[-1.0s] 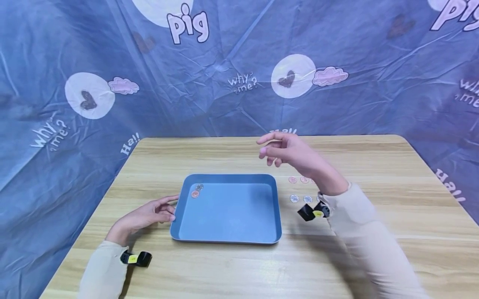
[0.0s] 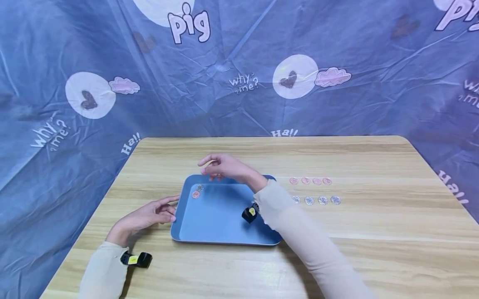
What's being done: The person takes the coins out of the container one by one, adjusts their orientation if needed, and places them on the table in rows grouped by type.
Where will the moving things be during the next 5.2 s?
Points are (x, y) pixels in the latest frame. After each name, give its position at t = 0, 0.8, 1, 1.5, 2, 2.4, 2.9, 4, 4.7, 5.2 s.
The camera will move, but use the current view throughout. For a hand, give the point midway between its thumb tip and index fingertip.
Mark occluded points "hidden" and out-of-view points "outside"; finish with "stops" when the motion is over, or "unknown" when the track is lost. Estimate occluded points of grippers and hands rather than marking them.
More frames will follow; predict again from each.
copper coin: (196, 194) (196, 194) (196, 194) (195, 194) (195, 194) (196, 195) (199, 196) (197, 194) (198, 182) (223, 172)
right hand: (203, 169) (194, 190) (194, 193) (196, 196) (197, 197) (198, 197) (200, 198) (197, 194) (200, 183) (226, 172)

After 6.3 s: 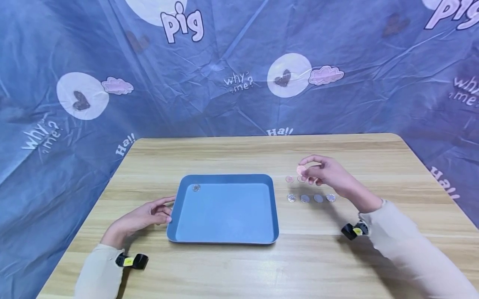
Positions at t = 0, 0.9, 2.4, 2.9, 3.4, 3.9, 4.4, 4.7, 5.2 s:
copper coin: (302, 170) (331, 175) (331, 179) stops
right hand: (307, 171) (337, 176) (338, 178) (344, 174) (341, 165) (317, 159) (273, 148) (246, 153) (222, 162)

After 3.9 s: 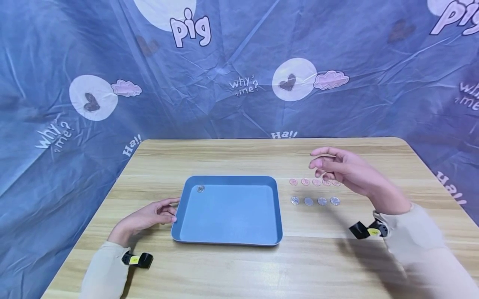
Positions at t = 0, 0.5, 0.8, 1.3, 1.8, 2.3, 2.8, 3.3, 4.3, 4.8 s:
right hand: (321, 161) (278, 149) (251, 154) (227, 163) (210, 173) (204, 181) (202, 187) (202, 190) (205, 195) (208, 195)

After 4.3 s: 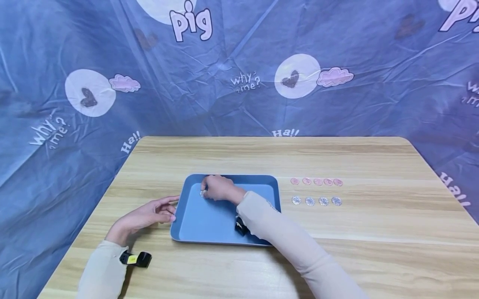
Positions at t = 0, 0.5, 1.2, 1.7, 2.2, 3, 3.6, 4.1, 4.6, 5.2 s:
silver coin: (204, 191) (205, 194) (199, 193) (191, 188) (212, 180) (269, 172) (323, 180) (347, 186) (350, 195) (353, 200)
right hand: (205, 194) (207, 194) (200, 195) (193, 188) (214, 179) (273, 173) (329, 181) (354, 186) (357, 197) (359, 202)

